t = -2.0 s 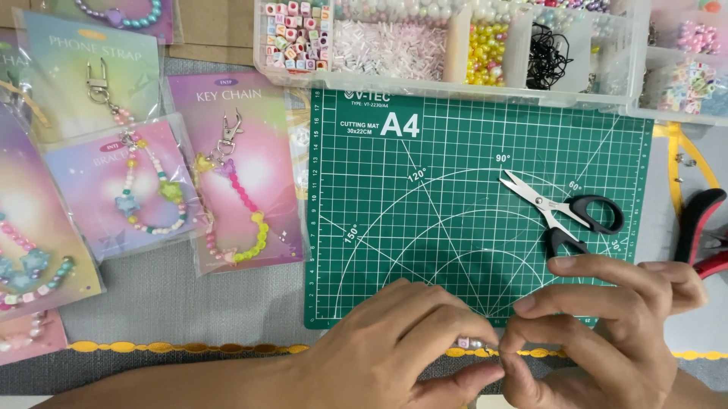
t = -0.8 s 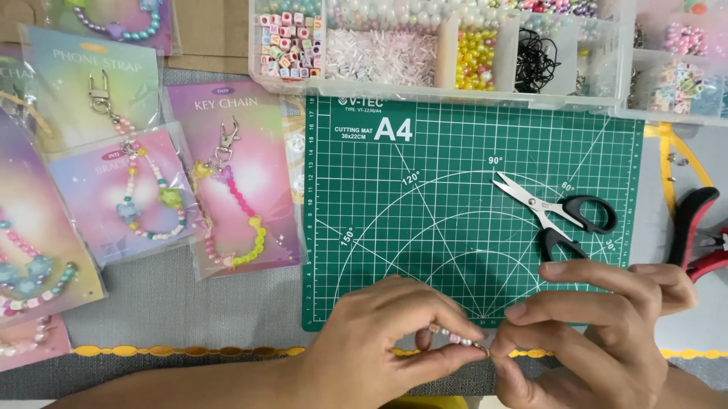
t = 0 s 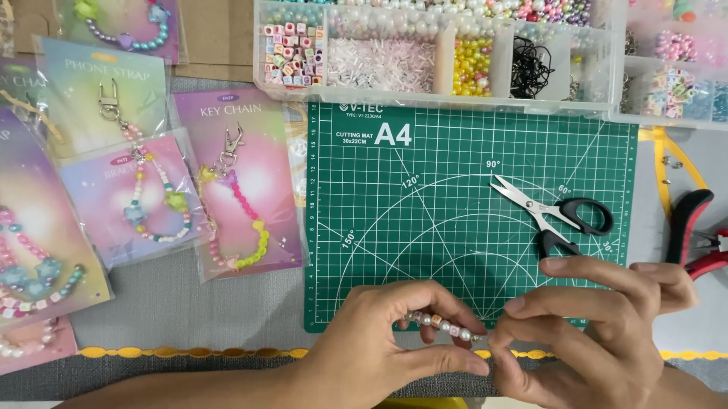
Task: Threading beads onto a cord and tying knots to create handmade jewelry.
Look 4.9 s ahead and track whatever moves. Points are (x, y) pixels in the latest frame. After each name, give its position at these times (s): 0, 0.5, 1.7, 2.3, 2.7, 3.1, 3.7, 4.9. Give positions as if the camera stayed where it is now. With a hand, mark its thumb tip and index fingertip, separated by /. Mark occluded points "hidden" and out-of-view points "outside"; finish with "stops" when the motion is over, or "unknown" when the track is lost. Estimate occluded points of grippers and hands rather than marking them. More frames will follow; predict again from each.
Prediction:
short strand of pearl and letter beads: (439, 323) (415, 326) (445, 322) (460, 343) (456, 347) (450, 348) (443, 327) (425, 325)
left hand: (484, 360)/(481, 334) (474, 332)/(475, 336) (478, 342)/(484, 330) (476, 347)/(481, 336) (476, 347)/(475, 338) (478, 352)/(469, 348) (477, 348)/(478, 327) (472, 342)/(471, 339)

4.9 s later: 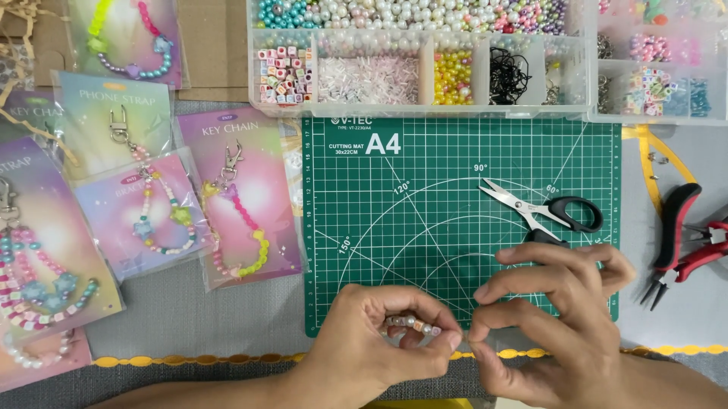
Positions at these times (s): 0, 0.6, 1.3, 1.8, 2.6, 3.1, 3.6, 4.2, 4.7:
short strand of pearl and letter beads: (414, 325) (415, 331) (421, 290) (436, 295) (427, 283) (425, 286) (430, 295) (436, 305) (442, 313)
black-handled scissors: (529, 210) (529, 210) (529, 210) (536, 213) (541, 323) (534, 319) (529, 313) (492, 304) (488, 310)
left hand: (460, 340)/(459, 338) (464, 333)/(472, 317) (415, 277)/(421, 259) (431, 279)/(436, 258) (419, 274)/(425, 263) (424, 271)/(431, 256) (425, 279)/(433, 262) (431, 295)/(438, 278) (437, 306)/(441, 290)
right hand: (472, 329)/(478, 338) (487, 317)/(486, 319) (595, 261)/(608, 218) (560, 254)/(553, 201) (574, 291)/(528, 283) (584, 346)/(534, 301) (524, 346)/(529, 293) (456, 327)/(494, 294) (453, 336)/(494, 298)

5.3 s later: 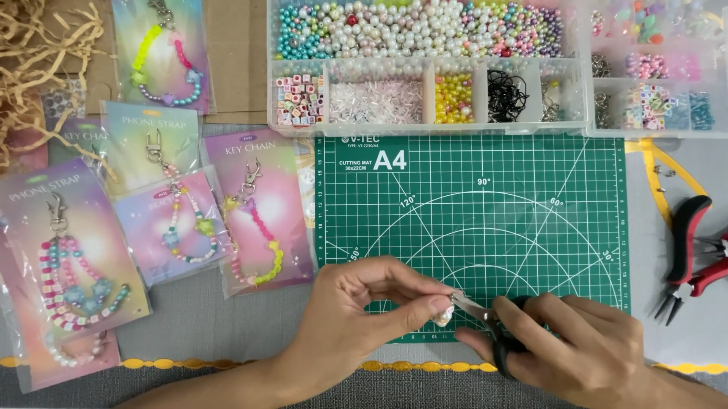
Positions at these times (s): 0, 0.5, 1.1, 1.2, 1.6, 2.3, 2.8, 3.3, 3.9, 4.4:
short strand of pearl and letter beads: (445, 314) (445, 313) (445, 299) (445, 299) (375, 238) (378, 243) (406, 269) (384, 261) (387, 267) (369, 236)
black-handled scissors: (493, 319) (493, 318) (574, 299) (599, 294) (587, 221) (574, 200) (577, 208) stops
left hand: (440, 307)/(445, 292) (439, 306)/(446, 293) (435, 294)/(449, 272) (434, 290)/(446, 274) (329, 187)/(351, 171) (340, 228)/(377, 214) (387, 269)/(395, 256) (351, 263)/(370, 252) (361, 258)/(381, 256) (341, 320)/(349, 271)
right hand: (457, 339)/(499, 314) (463, 340)/(503, 313) (528, 326)/(541, 286) (546, 325)/(562, 269) (578, 260)/(623, 212) (597, 238)/(602, 203) (411, 300)/(423, 258) (415, 289)/(399, 265) (401, 296)/(405, 280) (549, 267)/(526, 238)

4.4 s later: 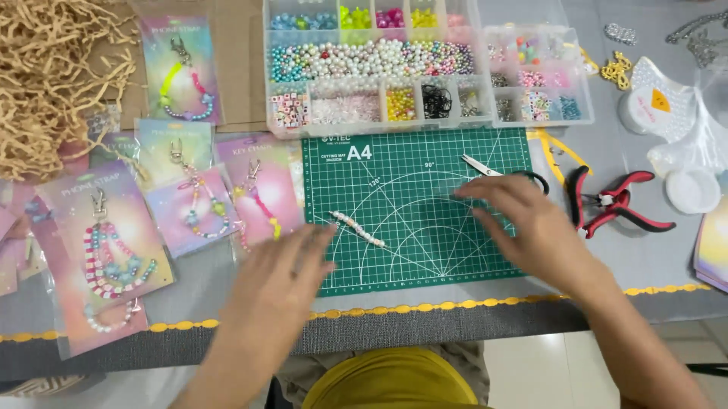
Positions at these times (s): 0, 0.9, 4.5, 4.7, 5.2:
thin clear beading cord: hidden hidden hidden (421, 242) (411, 253)
left hand: (331, 269)/(334, 227) (432, 218)/(420, 201) (399, 249)/(410, 241) (400, 248)/(401, 246) (407, 266)/(402, 259)
right hand: (473, 214)/(455, 195) (505, 194)/(508, 184) (519, 226)/(492, 209) (440, 247)/(439, 234) (413, 252)/(418, 252)

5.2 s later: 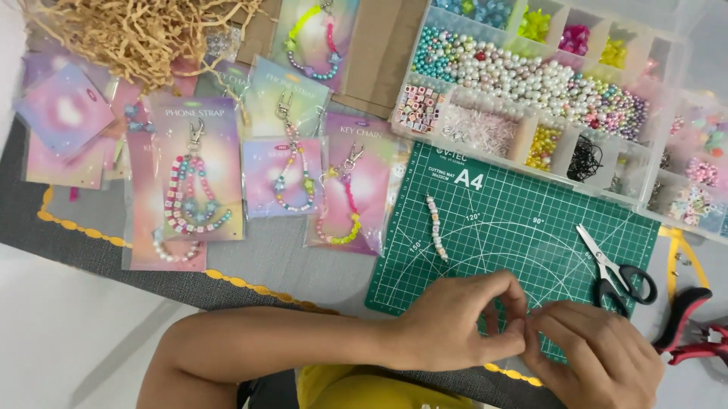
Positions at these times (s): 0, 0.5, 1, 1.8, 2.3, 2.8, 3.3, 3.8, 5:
thin clear beading cord: (528, 318) (531, 316) (542, 320) (542, 318) (517, 301) (526, 262) (564, 287) (634, 351) (554, 310)
left hand: (524, 334)/(517, 321) (527, 317)/(528, 283) (539, 325)/(549, 305) (537, 323)/(546, 288) (518, 280)/(509, 246) (451, 170)/(440, 146) (425, 180)/(418, 148) (483, 251)/(492, 227) (516, 239)/(534, 229)
right hand: (526, 315)/(534, 318) (541, 320)/(539, 320) (538, 323)/(534, 323) (541, 326)/(532, 330) (536, 323)/(521, 316) (567, 294)/(547, 288) (595, 304)/(589, 296) (680, 375)/(665, 363) (568, 340)/(564, 328)

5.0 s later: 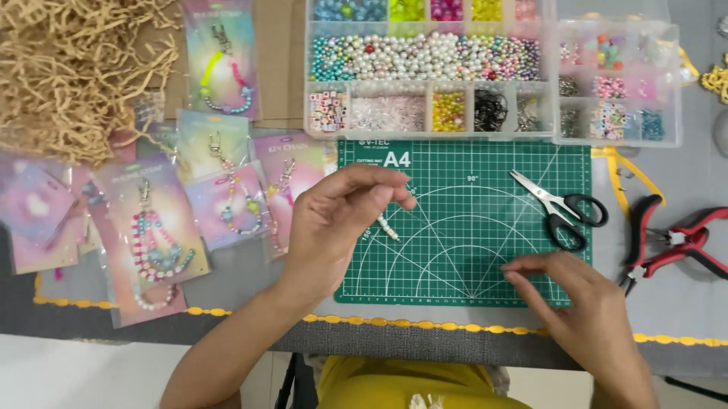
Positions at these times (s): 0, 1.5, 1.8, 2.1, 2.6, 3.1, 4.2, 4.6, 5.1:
thin clear beading cord: (472, 252) hidden hidden hidden (441, 220) (445, 223) (431, 230) (435, 235) (441, 240)
left hand: (389, 196)/(404, 183) (439, 247)/(452, 207) (439, 247)/(456, 229) (438, 248)/(451, 242) (393, 218)/(404, 216) (391, 210)/(400, 209) (417, 238)/(423, 235) (421, 241)/(423, 237) (423, 244)/(438, 236)
right hand: (515, 279)/(510, 269) (550, 221)/(526, 212) (544, 234)/(518, 215) (513, 224)/(504, 221) (486, 221)/(482, 222) (479, 236)/(494, 240) (444, 229)/(444, 219) (448, 232)/(449, 225) (441, 250)/(459, 238)

